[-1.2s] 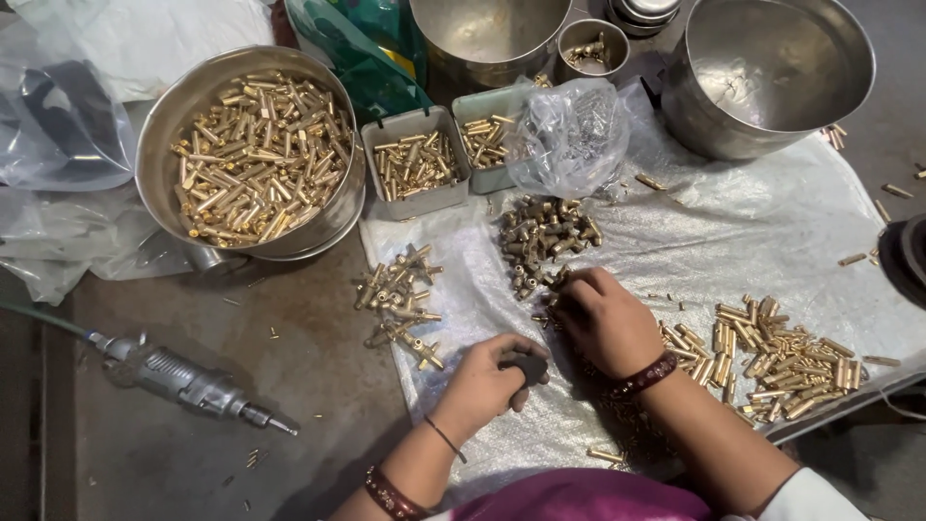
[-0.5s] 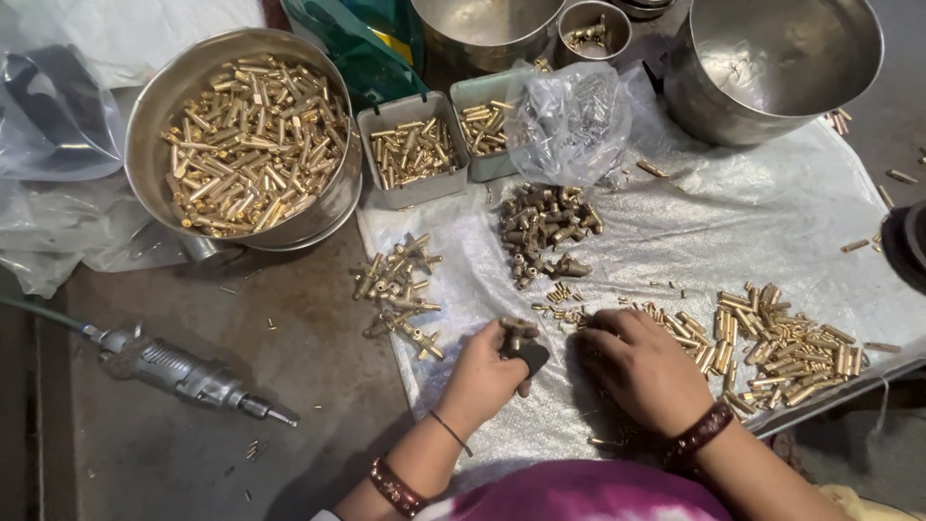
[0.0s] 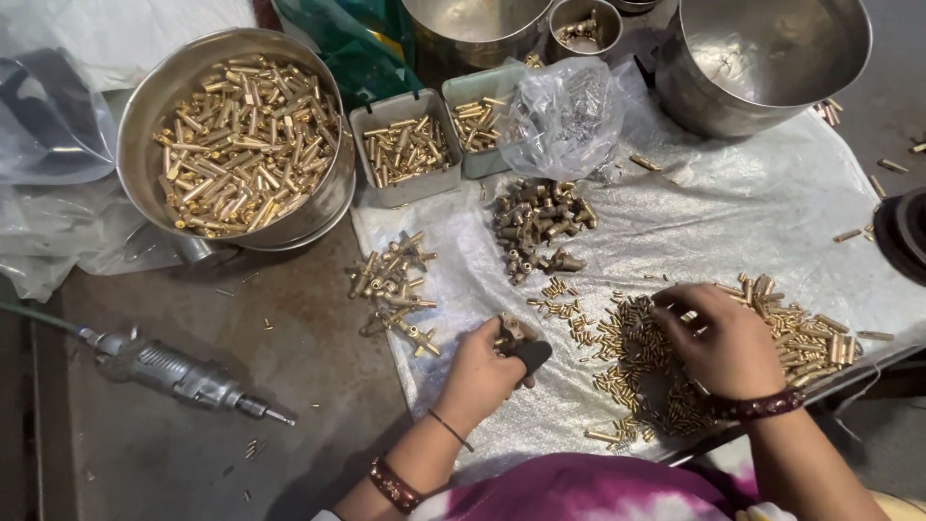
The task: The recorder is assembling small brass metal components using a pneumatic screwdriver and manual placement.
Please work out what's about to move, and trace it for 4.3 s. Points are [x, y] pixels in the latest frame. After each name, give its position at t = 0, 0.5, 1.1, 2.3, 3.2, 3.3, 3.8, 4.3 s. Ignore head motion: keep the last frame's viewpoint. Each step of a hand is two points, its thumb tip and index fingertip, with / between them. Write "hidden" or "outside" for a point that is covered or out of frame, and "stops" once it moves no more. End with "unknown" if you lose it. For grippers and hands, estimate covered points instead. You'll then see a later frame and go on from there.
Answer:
bunch of brass valve fittings: [511, 333] [512, 330] [548, 373] [538, 361] [533, 388] [531, 387] [526, 373] [515, 357]
left hand: [541, 348]/[536, 346] [527, 356]/[533, 330] [551, 396]/[572, 367] [553, 377]/[559, 353] [545, 362]/[554, 377] [546, 361]/[556, 373] [534, 342]/[551, 367] [507, 317]/[531, 350]
right hand: [667, 307]/[669, 289] [670, 408]/[662, 388] [585, 370]/[583, 343] [596, 338]/[589, 318] [624, 307]/[619, 287] [672, 278]/[670, 261] [664, 284]/[672, 269] [583, 323]/[580, 305]

